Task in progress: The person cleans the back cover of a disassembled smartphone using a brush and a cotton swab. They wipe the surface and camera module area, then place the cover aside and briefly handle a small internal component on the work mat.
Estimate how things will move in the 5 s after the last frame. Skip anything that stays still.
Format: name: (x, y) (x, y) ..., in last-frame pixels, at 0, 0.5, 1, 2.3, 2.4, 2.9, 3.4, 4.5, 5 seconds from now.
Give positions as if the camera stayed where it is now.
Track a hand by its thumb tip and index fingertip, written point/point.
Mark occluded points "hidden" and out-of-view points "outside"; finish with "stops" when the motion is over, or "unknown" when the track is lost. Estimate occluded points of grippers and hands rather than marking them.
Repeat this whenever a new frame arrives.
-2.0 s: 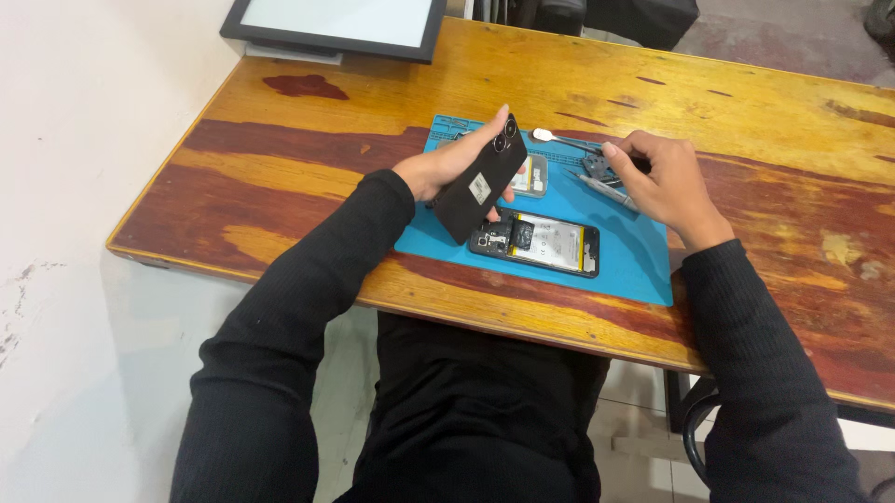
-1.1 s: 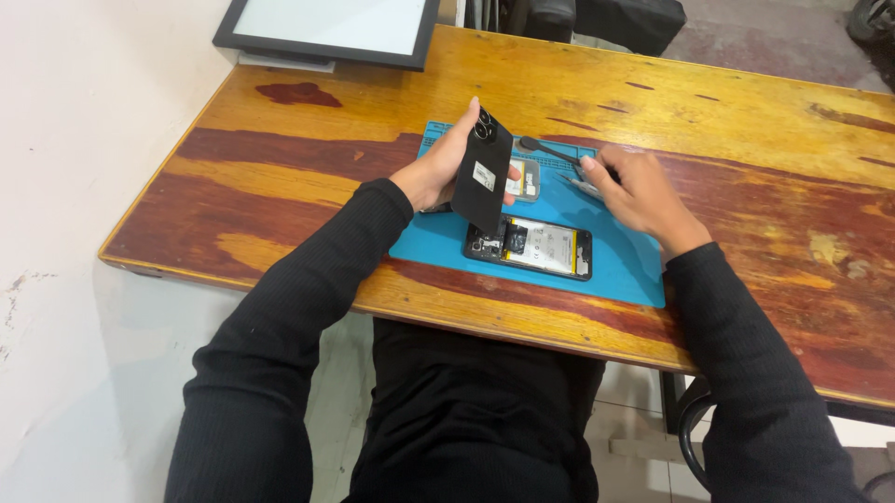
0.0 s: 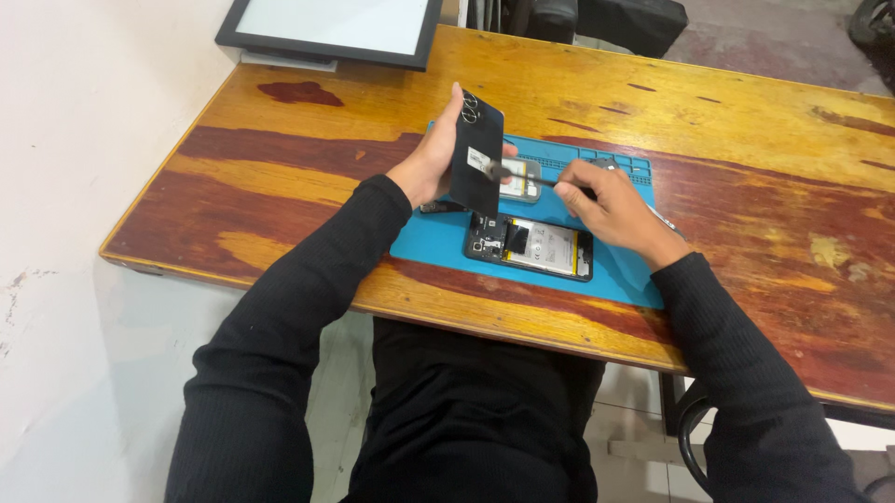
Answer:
black phone back cover: (477, 154) (478, 152) (480, 163) (481, 169) (482, 170) (486, 177) (491, 178) (484, 168) (480, 153)
small black cleaning brush: (543, 182) (542, 175) (548, 172) (562, 193) (549, 203) (533, 195) (547, 152) (543, 156) (532, 173)
left hand: (453, 84)/(499, 124) (455, 85)/(503, 125) (470, 95)/(505, 133) (470, 99)/(507, 144) (471, 99)/(509, 144) (479, 110)/(516, 154) (483, 112)/(527, 155) (469, 107)/(509, 147) (452, 99)/(490, 129)
right hand: (557, 190)/(567, 201) (559, 180)/(568, 191) (557, 180)/(580, 202) (558, 189)/(588, 213) (548, 199)/(581, 224) (531, 195)/(554, 214) (545, 155)/(567, 185) (548, 160)/(560, 180) (536, 178)/(557, 203)

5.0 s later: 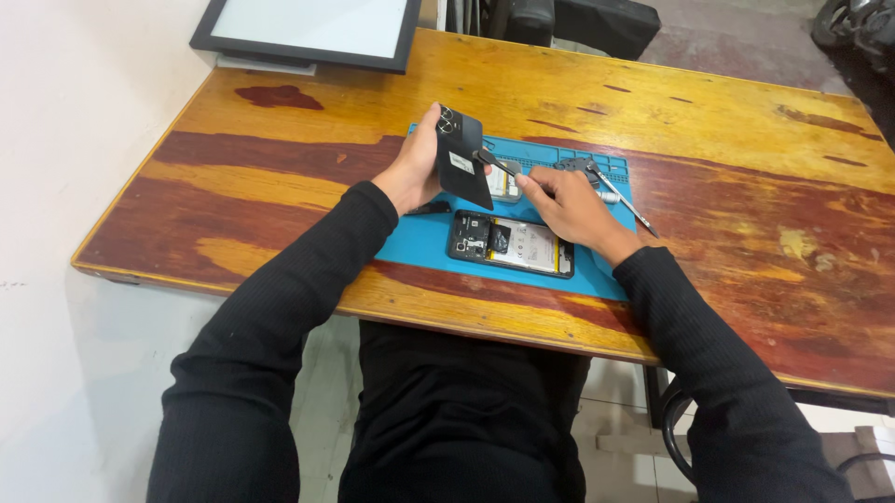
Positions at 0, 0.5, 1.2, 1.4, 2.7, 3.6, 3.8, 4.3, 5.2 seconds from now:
black phone back cover: (463, 156) (461, 154) (445, 147) stops
small black cleaning brush: (515, 175) (511, 177) (511, 190) (511, 193) (498, 176) (541, 181) (527, 187) (508, 199) (507, 196)
left hand: (435, 104)/(473, 133) (429, 102)/(470, 130) (406, 90)/(458, 119) (404, 87)/(457, 118) (411, 76)/(466, 115) (457, 98)/(470, 113) (465, 104)/(467, 119) (421, 89)/(464, 115) (417, 89)/(465, 118)
right hand: (519, 180)/(539, 204) (517, 183)/(536, 206) (515, 193)/(537, 216) (513, 195)/(536, 217) (512, 196)/(493, 161) (553, 178)/(563, 192) (542, 196)/(539, 185) (525, 205)/(517, 197) (519, 202)/(517, 199)

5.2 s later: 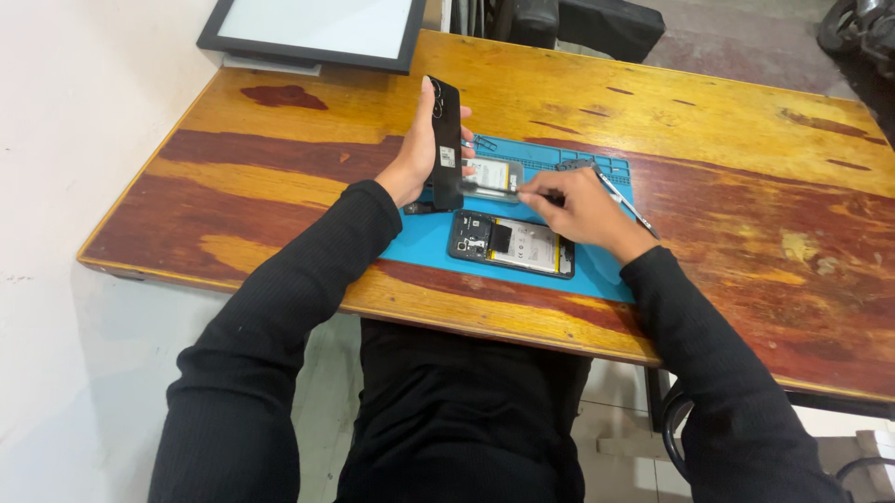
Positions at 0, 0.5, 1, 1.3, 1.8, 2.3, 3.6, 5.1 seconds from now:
black phone back cover: (446, 145) (445, 144) (448, 145) (452, 145) (452, 143) (450, 144) (440, 127) (496, 167)
small black cleaning brush: (510, 193) (494, 191) (473, 185) (494, 149) (496, 146) (490, 168) (502, 184) (558, 150)
left hand: (422, 85)/(469, 115) (421, 84)/(472, 114) (427, 83)/(481, 116) (426, 84)/(478, 99) (431, 86)/(480, 114) (425, 89)/(475, 142) (415, 66)/(462, 84) (487, 119)/(533, 127)
right hand: (522, 199)/(520, 196) (506, 200)/(503, 193) (488, 193)/(483, 182) (509, 162)/(508, 153) (505, 156)/(503, 145) (501, 179)/(495, 173) (511, 189)/(514, 191) (568, 151)/(578, 176)

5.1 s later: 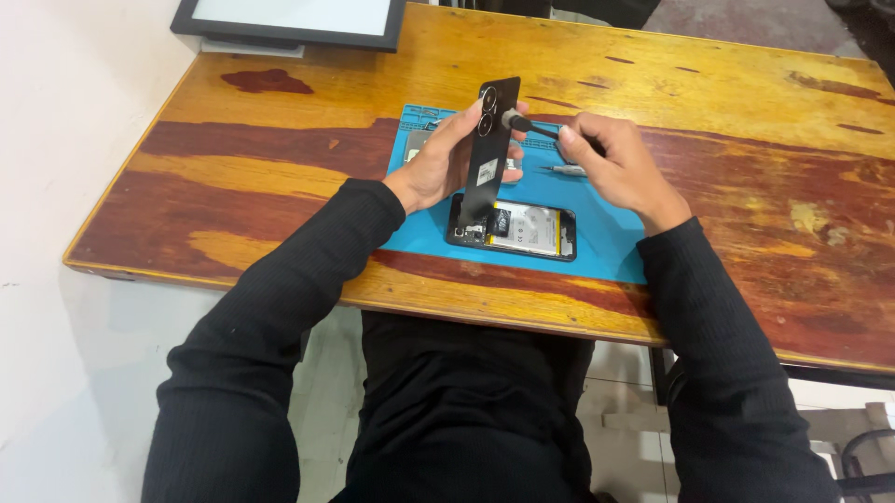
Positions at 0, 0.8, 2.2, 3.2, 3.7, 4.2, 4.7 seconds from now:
small black cleaning brush: (552, 133) (528, 182) (518, 191) (514, 201) (526, 189) (525, 205) (513, 206)
left hand: (476, 103)/(525, 109) (475, 103)/(531, 117) (466, 99)/(528, 117) (475, 107)/(526, 146) (477, 115)/(531, 152) (469, 120)/(524, 158) (476, 120)/(512, 162)
right hand: (563, 133)/(574, 159) (533, 189)/(541, 188) (524, 197)/(544, 196) (526, 206)/(539, 201) (529, 194)/(541, 194) (535, 211)/(552, 197) (521, 216)/(540, 198)

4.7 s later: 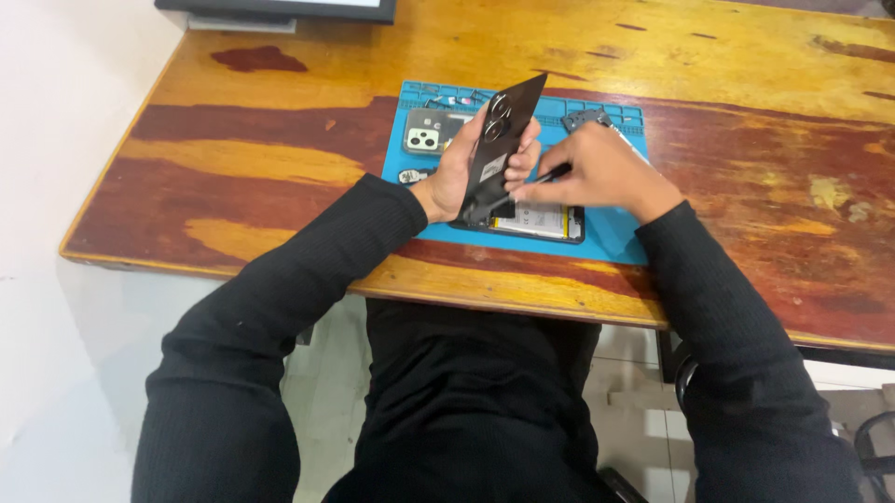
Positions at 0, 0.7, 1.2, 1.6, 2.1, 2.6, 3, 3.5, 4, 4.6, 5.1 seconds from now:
small black cleaning brush: (519, 191) (521, 189) (519, 195) (540, 173) (550, 170) (542, 171) (532, 143) (539, 135) (541, 128) (538, 124) (555, 120)
left hand: (479, 101)/(518, 146) (472, 101)/(510, 149) (476, 96)/(510, 151) (501, 150)/(512, 156) (504, 173)/(516, 171) (461, 107)/(507, 156) (470, 97)/(523, 152) (466, 91)/(503, 157) (471, 103)/(506, 167) (465, 94)/(505, 166) (435, 90)/(524, 140)
right hand: (527, 202)/(547, 182) (522, 196)/(545, 192) (521, 206)/(548, 184) (546, 179)/(569, 180) (564, 172)/(584, 178) (551, 176)/(582, 171) (530, 146)/(551, 152) (540, 137)/(560, 144) (543, 130)/(561, 142) (543, 129)/(564, 141) (559, 123)/(584, 139)

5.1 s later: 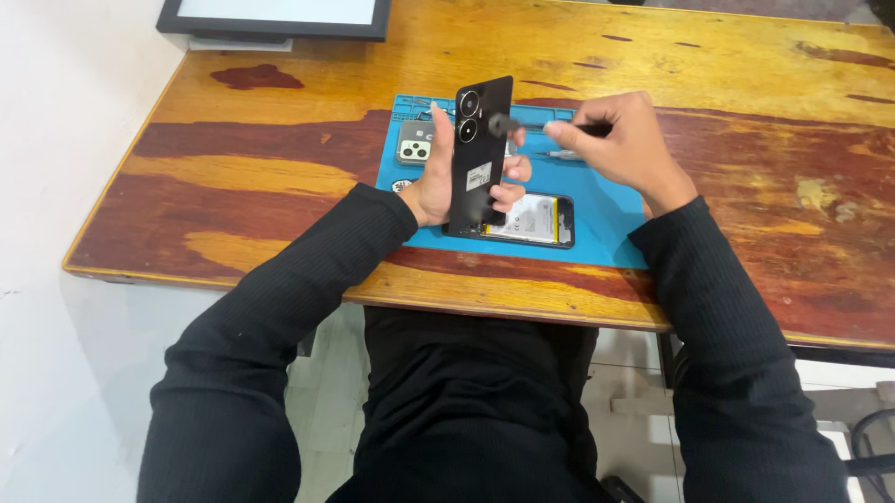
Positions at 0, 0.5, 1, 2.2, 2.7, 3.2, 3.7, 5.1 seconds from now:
black phone back cover: (480, 154) (476, 143) (479, 145) (472, 134) (475, 136) (473, 137) (478, 140) (479, 143)
small black cleaning brush: (547, 127) (551, 110) (545, 131) (541, 135) (532, 140) (549, 121) (541, 130) (556, 100)
left hand: (428, 100)/(516, 147) (439, 66)/(522, 73) (451, 82)/(524, 81) (453, 87)/(502, 109) (454, 85)/(504, 110) (448, 86)/(502, 113) (451, 84)/(512, 118) (448, 83)/(519, 96)
right hand: (551, 130)/(575, 145) (558, 112)/(580, 127) (546, 138)/(570, 148) (551, 143)/(561, 152) (540, 150)/(551, 154) (557, 128)/(562, 131) (545, 138)/(551, 143) (563, 108)/(569, 114)

